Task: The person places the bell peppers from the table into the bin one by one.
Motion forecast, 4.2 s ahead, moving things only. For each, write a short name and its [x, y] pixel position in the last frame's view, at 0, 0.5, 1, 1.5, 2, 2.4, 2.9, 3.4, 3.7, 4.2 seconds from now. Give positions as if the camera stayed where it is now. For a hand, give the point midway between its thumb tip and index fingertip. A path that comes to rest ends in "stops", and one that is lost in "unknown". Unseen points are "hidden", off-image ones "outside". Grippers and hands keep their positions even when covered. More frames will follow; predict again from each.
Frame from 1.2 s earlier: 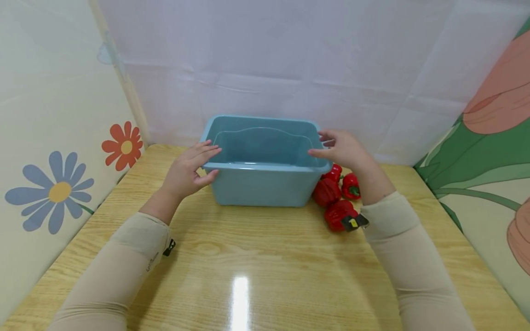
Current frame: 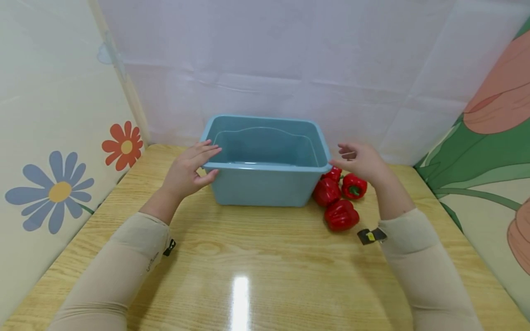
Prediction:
right hand: [324, 153] [330, 164] [333, 180] [333, 192] [332, 199] [333, 204] [333, 209] stops

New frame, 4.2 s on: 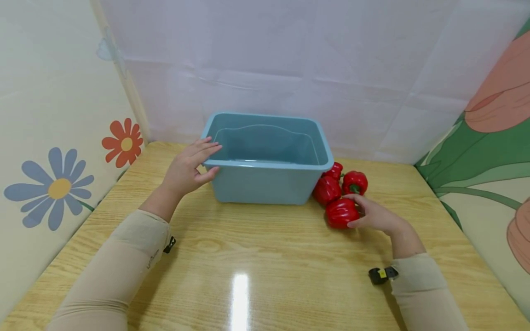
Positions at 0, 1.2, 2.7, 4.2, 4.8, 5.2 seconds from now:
large red bell pepper: [342, 213] [343, 212] [357, 189] [365, 163] [358, 152] [353, 149]
right hand: [335, 210] [336, 208] [350, 186] [359, 161] [352, 149] [347, 146]

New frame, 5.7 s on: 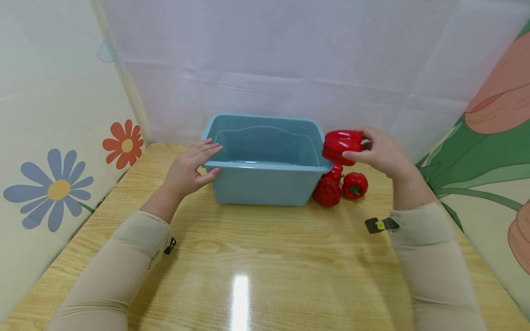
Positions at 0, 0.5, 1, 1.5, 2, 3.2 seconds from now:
large red bell pepper: [343, 147] [332, 148] [327, 147] [321, 146] [317, 146] [258, 162]
right hand: [336, 145] [326, 146] [320, 145] [314, 144] [310, 143] [313, 140]

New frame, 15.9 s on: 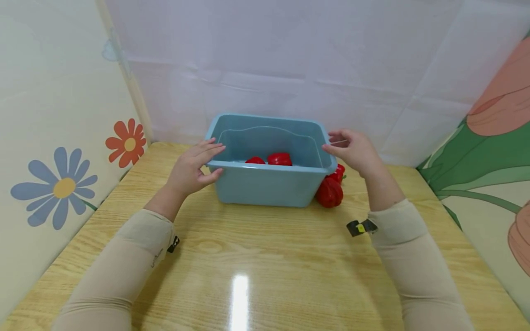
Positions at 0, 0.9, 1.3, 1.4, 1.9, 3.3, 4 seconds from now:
right hand: [315, 141] [327, 143] unknown

